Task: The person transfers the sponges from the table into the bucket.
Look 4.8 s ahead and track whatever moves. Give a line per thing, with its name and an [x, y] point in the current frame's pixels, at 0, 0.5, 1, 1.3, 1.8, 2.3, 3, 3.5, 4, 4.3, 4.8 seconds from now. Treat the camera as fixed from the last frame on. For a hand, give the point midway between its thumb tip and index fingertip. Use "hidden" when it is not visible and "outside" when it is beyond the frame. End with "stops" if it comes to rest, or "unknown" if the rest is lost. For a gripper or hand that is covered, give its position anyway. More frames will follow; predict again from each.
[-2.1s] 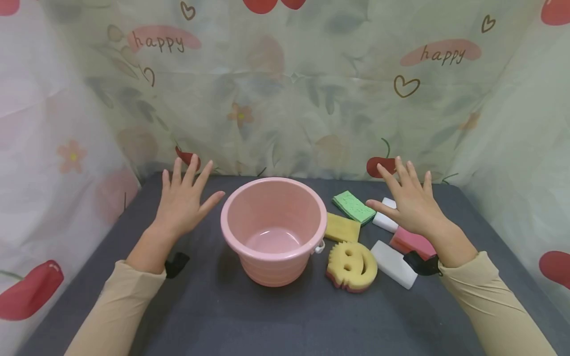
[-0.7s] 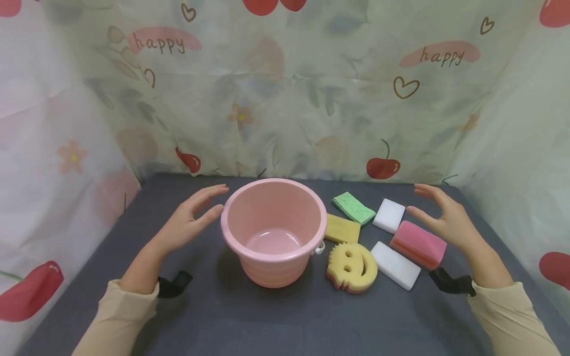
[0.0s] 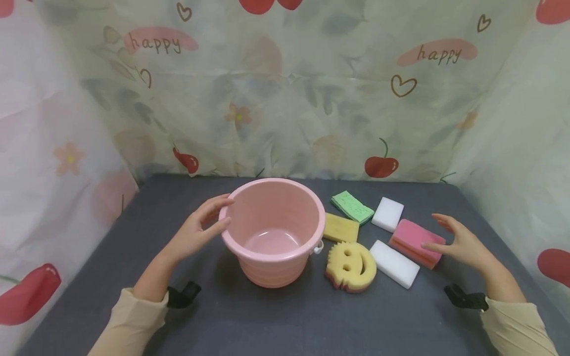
pink and orange rectangular sponge: [417, 243] [417, 243] [417, 240] [417, 234] [415, 219] [410, 211] [400, 201] [390, 195] [380, 191] [371, 190] [357, 188]
right hand: [422, 227] [419, 238] [420, 232] [420, 224] [420, 213] [417, 206] [409, 197] [399, 194] [389, 190] [382, 188] [369, 187]

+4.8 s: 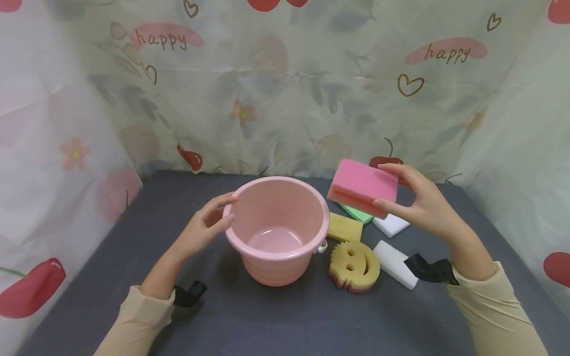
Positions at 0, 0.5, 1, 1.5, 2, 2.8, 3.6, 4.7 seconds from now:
pink and orange rectangular sponge: [363, 188] [347, 189] [328, 194] [313, 196] [297, 202] [287, 210] [285, 219] [278, 241]
right hand: [374, 187] [358, 189] [340, 193] [325, 196] [309, 201] [297, 208] [296, 208] [329, 198]

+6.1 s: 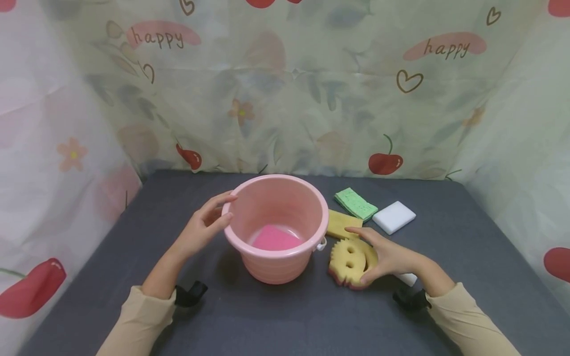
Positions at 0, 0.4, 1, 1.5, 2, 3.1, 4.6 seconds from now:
yellow smiley face sponge: [354, 264] [354, 263] [353, 262] [354, 255] [358, 246] [366, 229] [372, 207]
right hand: [350, 250] [351, 256] [350, 254] [352, 247] [355, 238] [365, 225] [372, 204]

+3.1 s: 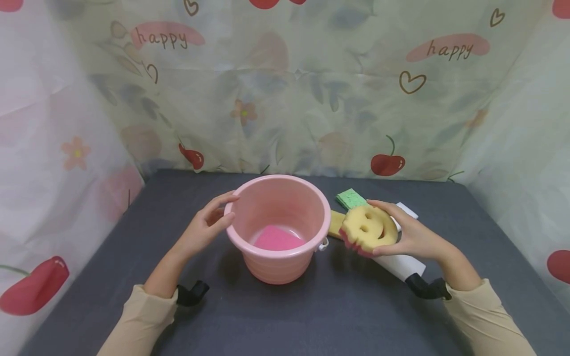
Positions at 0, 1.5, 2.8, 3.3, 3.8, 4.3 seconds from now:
yellow smiley face sponge: [369, 229] [374, 207] [360, 195] [352, 194] [341, 194] [329, 194]
right hand: [367, 225] [374, 205] [360, 193] [353, 192] [342, 193] [330, 194]

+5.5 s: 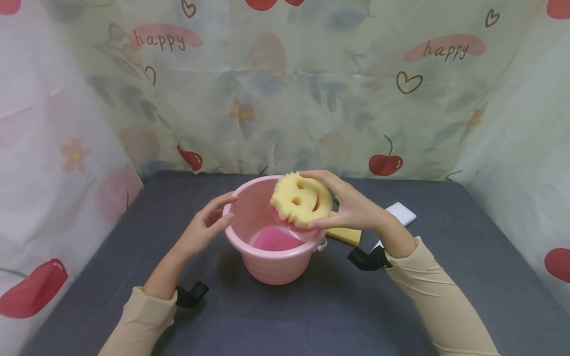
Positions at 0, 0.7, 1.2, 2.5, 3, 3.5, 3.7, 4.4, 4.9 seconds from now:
yellow smiley face sponge: [301, 201] [295, 207] [292, 209] [290, 210] [286, 229] stops
right hand: [304, 201] [297, 207] [294, 209] [289, 209] [289, 206] [292, 206] [296, 204] [319, 200] [338, 193]

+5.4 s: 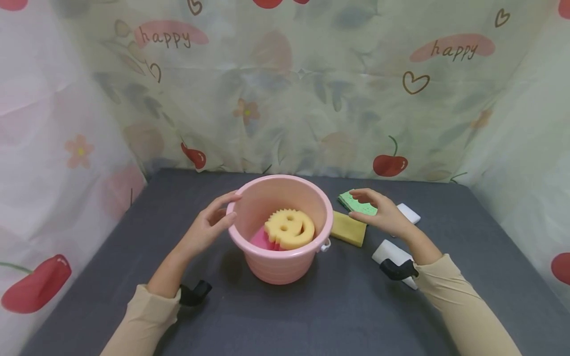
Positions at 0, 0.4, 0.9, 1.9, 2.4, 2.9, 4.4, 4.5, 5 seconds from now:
yellow rectangular sponge: [347, 229] [347, 229] [347, 229] [350, 223] [351, 223] [353, 214] [356, 201] [356, 200] [355, 194]
right hand: [348, 203] [349, 211] [348, 221] [349, 224] [351, 221] [355, 216] [359, 208] [360, 207] [362, 201]

